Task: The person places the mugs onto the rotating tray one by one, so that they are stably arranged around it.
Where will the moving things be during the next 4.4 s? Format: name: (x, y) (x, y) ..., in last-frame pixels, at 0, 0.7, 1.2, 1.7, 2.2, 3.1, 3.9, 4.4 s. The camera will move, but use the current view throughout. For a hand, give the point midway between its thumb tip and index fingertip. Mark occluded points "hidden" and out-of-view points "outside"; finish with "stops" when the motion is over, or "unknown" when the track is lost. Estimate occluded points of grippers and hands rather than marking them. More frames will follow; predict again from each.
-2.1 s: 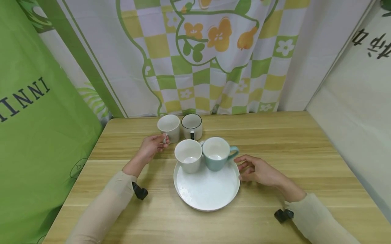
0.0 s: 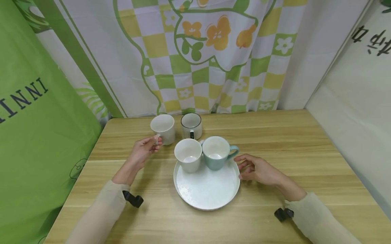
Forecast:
plain white mug: (164, 129) (160, 128) (160, 126) (162, 125) (170, 127) (193, 141) (215, 158) (223, 168)
left hand: (163, 138) (159, 139) (159, 138) (158, 138) (163, 141) (183, 158) (202, 178) (208, 188)

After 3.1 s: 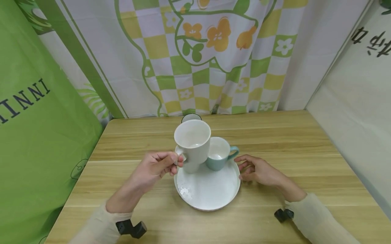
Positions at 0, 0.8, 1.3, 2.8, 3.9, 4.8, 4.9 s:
plain white mug: (193, 141) (215, 159) (223, 168) (227, 179) stops
left hand: (183, 158) (202, 179) (209, 188) (218, 196) (213, 194) (222, 201) (223, 202)

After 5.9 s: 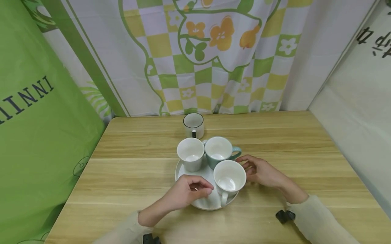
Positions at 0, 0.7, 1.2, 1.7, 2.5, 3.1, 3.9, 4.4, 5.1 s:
left hand: (214, 190) (206, 168) (201, 151) (198, 140) (196, 129) (194, 127) (195, 128) (196, 130) (195, 135)

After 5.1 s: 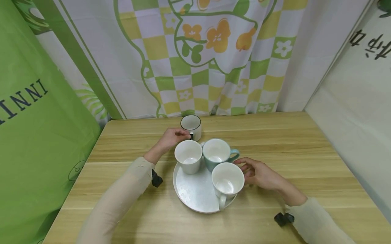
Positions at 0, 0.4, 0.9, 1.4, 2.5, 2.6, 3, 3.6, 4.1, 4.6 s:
white mug with black rim and handle: (191, 127) (191, 127) (191, 128) (189, 127) (188, 127) (188, 127) (188, 127) (189, 127) (187, 126) (183, 125)
left hand: (193, 137) (194, 138) (194, 138) (187, 137) (188, 137) (188, 137) (188, 137) (187, 137) (185, 135) (181, 134)

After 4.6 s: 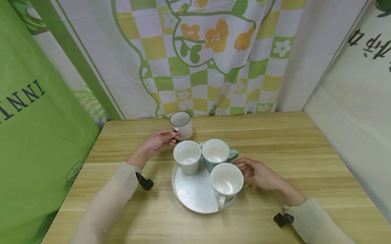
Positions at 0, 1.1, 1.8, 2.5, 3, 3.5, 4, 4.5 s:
white mug with black rim and handle: (181, 125) (176, 119) (174, 120) (173, 125) (177, 135) (181, 146) (185, 160) (189, 170)
left hand: (180, 134) (173, 130) (170, 133) (168, 141) (169, 152) (171, 165) (173, 180) (176, 191)

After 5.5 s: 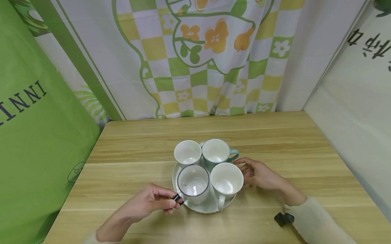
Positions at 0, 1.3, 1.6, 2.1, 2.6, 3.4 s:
left hand: (180, 202) (182, 192) (182, 191) (180, 185) (181, 180) (179, 175)

